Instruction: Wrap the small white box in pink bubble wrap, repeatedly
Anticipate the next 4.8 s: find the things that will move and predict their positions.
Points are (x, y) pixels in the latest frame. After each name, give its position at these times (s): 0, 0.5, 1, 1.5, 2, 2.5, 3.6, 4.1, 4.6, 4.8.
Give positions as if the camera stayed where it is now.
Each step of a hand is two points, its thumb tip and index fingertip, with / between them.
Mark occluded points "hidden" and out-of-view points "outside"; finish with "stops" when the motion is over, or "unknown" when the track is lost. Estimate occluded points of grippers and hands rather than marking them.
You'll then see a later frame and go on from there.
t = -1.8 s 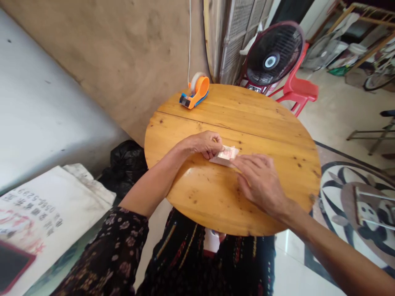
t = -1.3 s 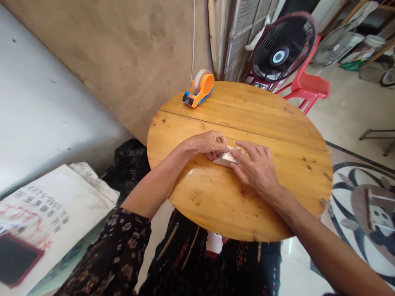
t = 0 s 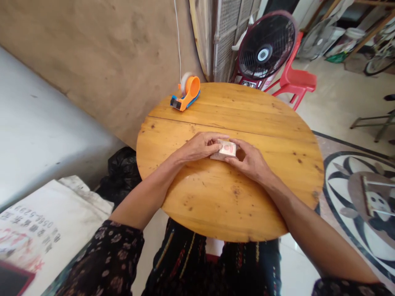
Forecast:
left hand: (220, 147)/(229, 140) (218, 150)/(223, 136) (221, 157)/(224, 147) (212, 158)/(221, 147) (215, 157)/(218, 155) (209, 156)/(218, 146) (209, 148)/(210, 139) (218, 155)/(224, 144) stops
right hand: (227, 158)/(228, 140) (225, 161)/(230, 137) (231, 157)/(233, 139) (237, 160)/(233, 147) (237, 159)/(231, 151) (243, 156)/(241, 140) (245, 164)/(244, 147) (229, 170)/(235, 147) stops

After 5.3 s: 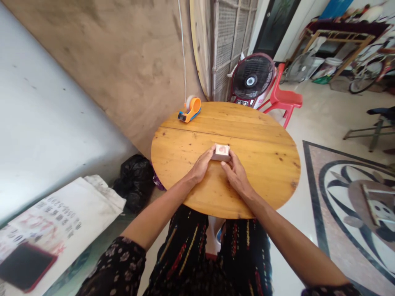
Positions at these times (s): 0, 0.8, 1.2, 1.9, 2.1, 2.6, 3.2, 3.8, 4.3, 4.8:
left hand: (213, 150)/(219, 145) (211, 152)/(214, 146) (208, 150)/(211, 148) (208, 143)/(210, 143) (213, 148)/(215, 146) (211, 149)/(214, 149) (212, 149)/(214, 149) (212, 149)/(214, 148) (215, 151)/(215, 146) (222, 160)/(219, 142)
right hand: (222, 162)/(227, 148) (223, 162)/(229, 149) (229, 159)/(233, 150) (229, 159)/(234, 147) (225, 160)/(229, 148) (229, 158)/(227, 153) (219, 153)/(218, 151) (225, 144)/(225, 144) (223, 148)/(221, 150) (226, 142)/(226, 146)

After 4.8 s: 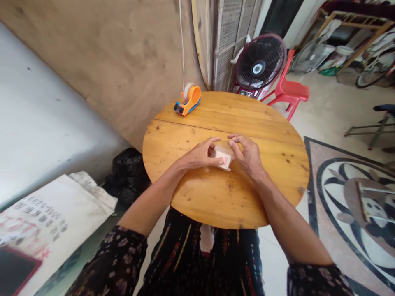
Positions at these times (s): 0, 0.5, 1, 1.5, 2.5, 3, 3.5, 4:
small white box with red logo: (223, 160) (227, 162) (227, 167) (226, 170) (225, 165) stops
pink bubble wrap sheet: (223, 157) (228, 157) (232, 157) (232, 156) (229, 155) (229, 157) (229, 152) (229, 151)
left hand: (224, 163)/(221, 140) (227, 171)/(228, 137) (229, 172)/(235, 142) (231, 181)/(232, 135) (220, 151)/(224, 146) (222, 153)/(229, 148) (223, 150)/(221, 142) (215, 158)/(224, 140)
right hand: (230, 142)/(229, 146) (244, 137)/(241, 140) (255, 132)/(251, 136) (248, 124)/(247, 130) (250, 116)/(248, 123) (228, 151)/(219, 148) (236, 149)/(229, 148) (234, 147)/(231, 146)

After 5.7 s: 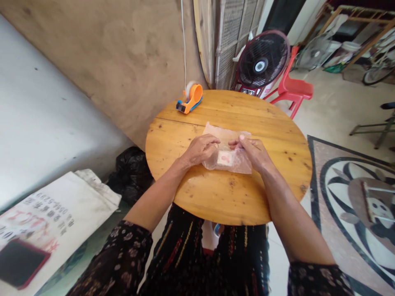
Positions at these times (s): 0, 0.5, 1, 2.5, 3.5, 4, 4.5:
pink bubble wrap sheet: (226, 149) (226, 150) (224, 149) (222, 158) (223, 156) (224, 160) (224, 161)
left hand: (215, 146)/(221, 145) (217, 142)/(215, 150) (214, 138)/(215, 147) (216, 164)/(225, 142) (221, 168)/(225, 144) (224, 170)/(227, 138) (225, 173)/(227, 141)
right hand: (240, 135)/(235, 152) (240, 135)/(234, 150) (241, 134)/(231, 142) (224, 169)/(217, 151) (235, 144)/(230, 137) (235, 152)/(232, 133) (236, 151)/(231, 133)

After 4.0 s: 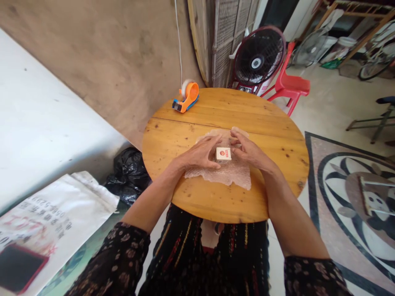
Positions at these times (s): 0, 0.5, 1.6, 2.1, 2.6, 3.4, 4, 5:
small white box with red logo: (223, 155) (223, 155) (231, 147) (265, 128) (265, 133) (266, 141) stops
left hand: (221, 169)/(223, 136) (222, 171)/(224, 139) (218, 171)/(222, 141) (217, 171)/(224, 145) (216, 169)/(222, 151) (216, 169)/(223, 140) (215, 169)/(218, 141) (212, 172)/(212, 157)
right hand: (232, 150)/(229, 131) (233, 149)/(228, 131) (230, 154)/(229, 143) (260, 133)/(268, 123) unknown

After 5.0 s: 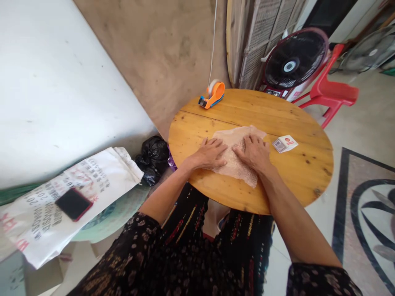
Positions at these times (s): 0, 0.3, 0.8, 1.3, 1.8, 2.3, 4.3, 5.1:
small white box with red logo: (285, 144) (285, 144) (285, 144) (285, 144) (281, 141) (288, 132) (236, 150) (235, 150)
left hand: (226, 163)/(227, 150) (225, 163)/(227, 152) (232, 157)/(237, 142) (232, 159)/(238, 143) (233, 163)/(238, 147) (234, 164)/(239, 145) (223, 149)/(239, 135) (222, 150)/(238, 133)
right hand: (235, 147)/(243, 140) (235, 147)/(243, 140) (240, 146)/(244, 141) (244, 145)/(244, 140) (276, 137)/(284, 129) (278, 132)/(292, 122) (235, 156)/(232, 145) (232, 155)/(231, 142)

